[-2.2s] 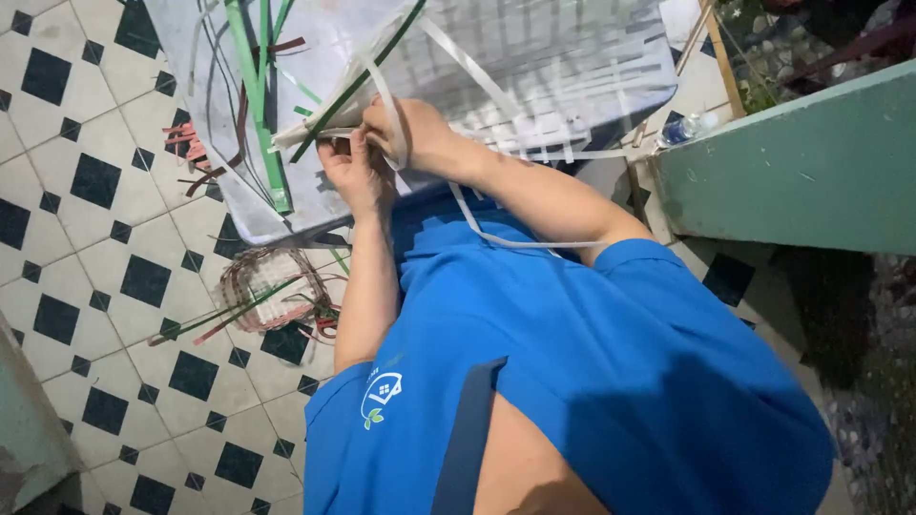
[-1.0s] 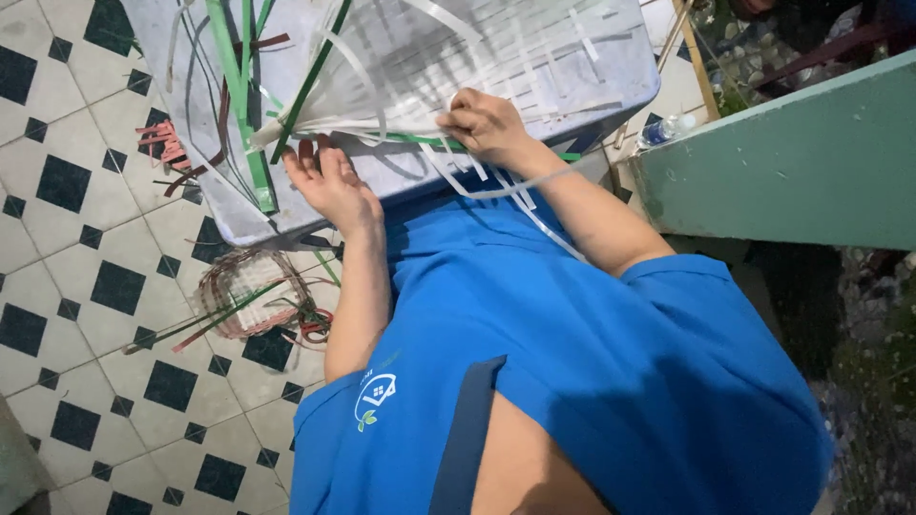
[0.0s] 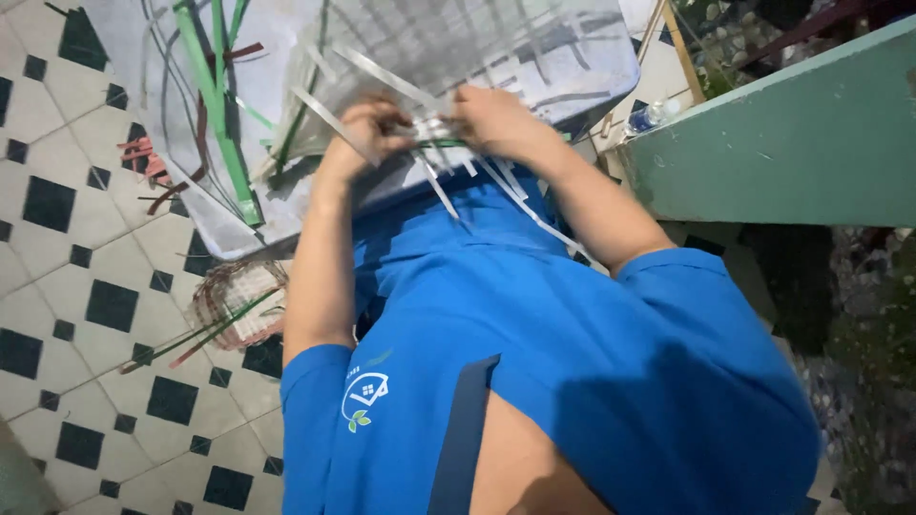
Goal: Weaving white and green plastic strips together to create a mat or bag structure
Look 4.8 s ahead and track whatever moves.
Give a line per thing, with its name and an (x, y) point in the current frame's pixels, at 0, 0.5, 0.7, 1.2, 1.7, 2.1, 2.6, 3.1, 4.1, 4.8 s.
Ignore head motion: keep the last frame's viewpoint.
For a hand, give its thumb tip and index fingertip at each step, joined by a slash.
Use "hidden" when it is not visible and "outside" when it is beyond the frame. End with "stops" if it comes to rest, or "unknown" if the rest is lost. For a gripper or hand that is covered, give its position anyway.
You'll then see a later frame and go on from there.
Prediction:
white and green woven plastic strip mat: (422, 74) (426, 72) (431, 72) (425, 72) (413, 69) (416, 69) (408, 70) (407, 59) (403, 56) (416, 74)
left hand: (416, 142)/(411, 127) (408, 141)/(415, 134) (431, 144)/(422, 136) (430, 137)/(416, 129) (429, 146)/(420, 131) (431, 139)/(418, 130) (437, 136)/(420, 109) (434, 125)/(420, 111) (422, 131)/(411, 112) (420, 155)/(411, 149)
right hand: (453, 130)/(463, 123) (512, 104)/(506, 100) (536, 90)/(529, 77) (539, 110)/(534, 103) (522, 100)/(527, 90) (519, 105)/(525, 94) (514, 83)/(516, 78) (508, 85)/(514, 80) (510, 90)/(511, 59) (511, 98)/(512, 96)

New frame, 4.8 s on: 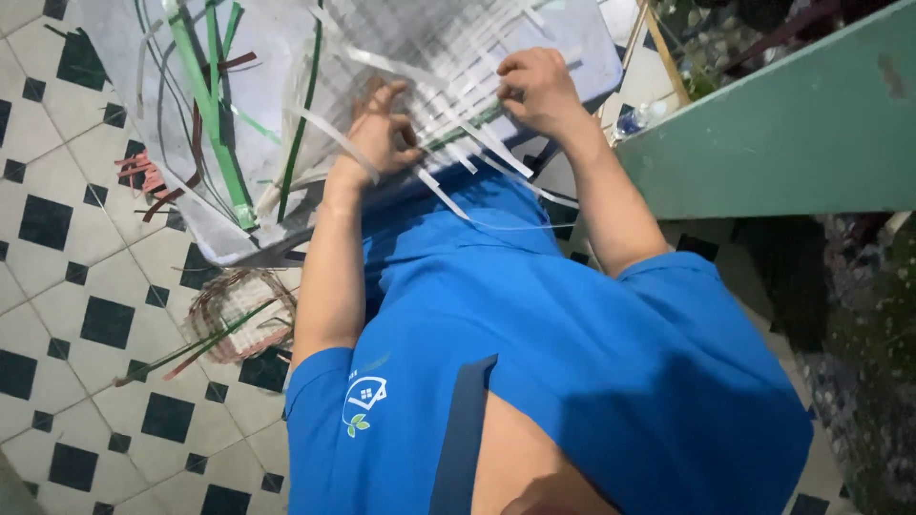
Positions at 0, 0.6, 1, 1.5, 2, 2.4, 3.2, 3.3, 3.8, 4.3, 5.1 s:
white and green woven plastic strip mat: (412, 79) (400, 80) (397, 75) (408, 66) stops
left hand: (418, 157)/(409, 152) (429, 142)/(408, 108) (423, 128)/(408, 79) (429, 126)/(407, 85) (431, 126)/(409, 89) (430, 127)/(409, 90) (430, 128)/(407, 87) (431, 126)/(409, 87) (429, 131)/(407, 96) stops
right hand: (505, 100)/(506, 98) (486, 75)/(474, 61) (481, 88)/(482, 81) (467, 73)/(475, 71) (483, 48)/(484, 49) (482, 50)/(480, 50) (469, 75)/(460, 71) (463, 70)/(461, 68) (479, 71)/(468, 70) (475, 69)/(470, 71) (498, 82)/(474, 65)

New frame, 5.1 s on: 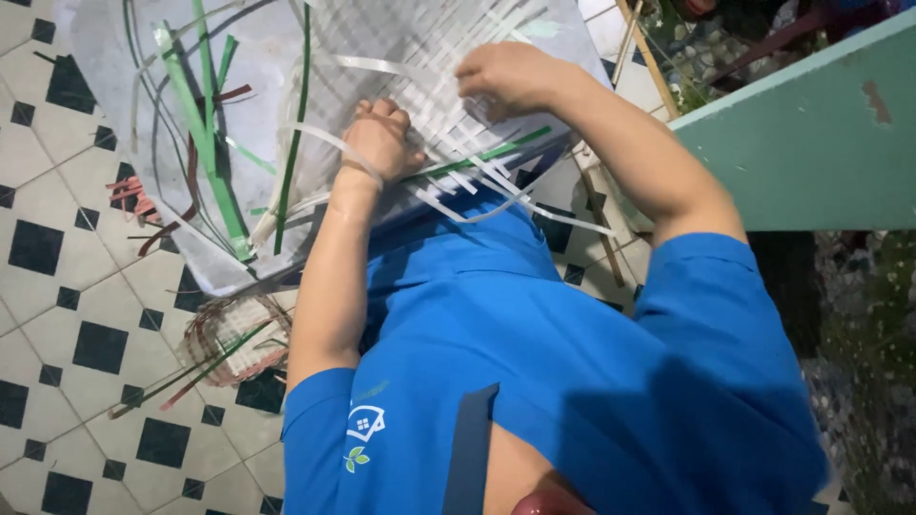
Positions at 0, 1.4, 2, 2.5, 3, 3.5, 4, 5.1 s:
white and green woven plastic strip mat: (404, 93) (404, 89) (397, 90) (399, 102) (406, 108) (409, 110) (411, 114) (413, 119)
left hand: (425, 159)/(402, 124) (430, 166)/(400, 122) (445, 161)/(399, 133) (429, 161)/(402, 124) (434, 162)/(405, 128) (429, 164)/(407, 123) (413, 141)/(409, 133) (398, 137)/(409, 124)
right hand: (491, 111)/(468, 96) (493, 145)/(488, 139) (477, 112)/(489, 125) (476, 147)/(473, 143) (472, 123)/(471, 120) (499, 98)/(493, 84) (492, 124)/(493, 107) (486, 130)/(488, 122)

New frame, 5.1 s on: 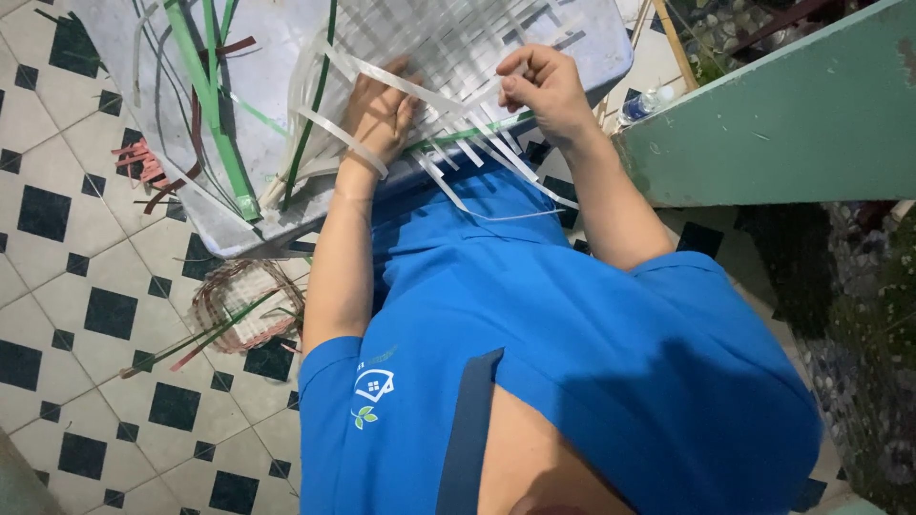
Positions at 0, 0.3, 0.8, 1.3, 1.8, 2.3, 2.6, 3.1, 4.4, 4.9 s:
left hand: (407, 93)/(418, 80) (409, 95)/(419, 79) (410, 108)/(410, 81) (397, 111)/(412, 86) (401, 110)/(411, 83) (416, 117)/(414, 90) (406, 116)/(411, 82) (418, 118)/(414, 89) stops
right hand: (499, 82)/(501, 74) (496, 92)/(489, 90) (497, 91)/(492, 97) (498, 103)/(488, 104) (498, 98)/(488, 99) (498, 97)/(488, 99) (499, 98)/(491, 100) (495, 111)/(492, 119) (490, 143)/(486, 140) (495, 133)/(491, 129)

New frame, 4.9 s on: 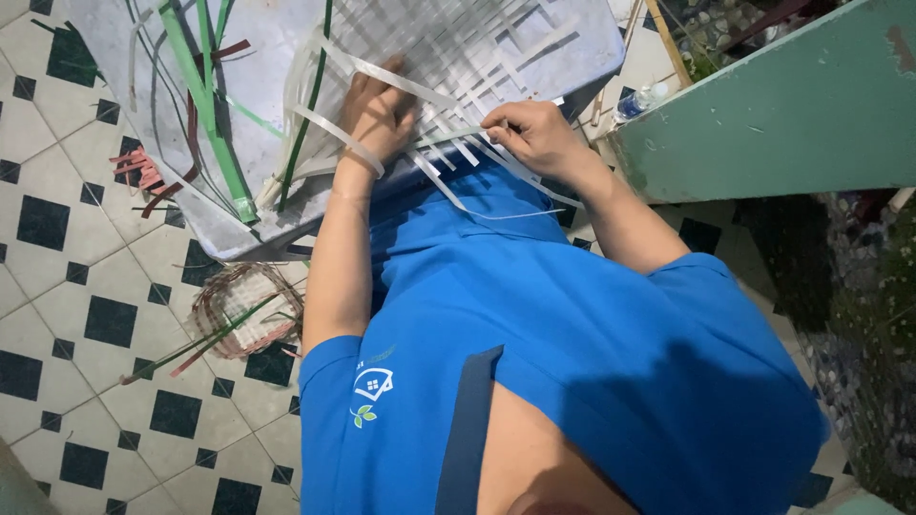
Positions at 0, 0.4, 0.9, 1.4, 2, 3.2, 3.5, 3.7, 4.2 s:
white and green woven plastic strip mat: (419, 72) (418, 71) (419, 70) (418, 74) (416, 72) (413, 69) (401, 52) stops
left hand: (410, 110)/(410, 81) (412, 110)/(408, 83) (409, 108)/(410, 85) (408, 111)/(408, 79) (410, 110)/(410, 78) (440, 141)/(441, 94) (437, 120)/(444, 90) stops
right hand: (488, 128)/(484, 125) (488, 142)/(481, 143) (488, 120)/(481, 118) (487, 186)/(483, 197) (486, 157)/(483, 145) (482, 126)/(474, 96) (466, 110)/(460, 78) (479, 119)/(477, 98) (505, 141)/(494, 118)

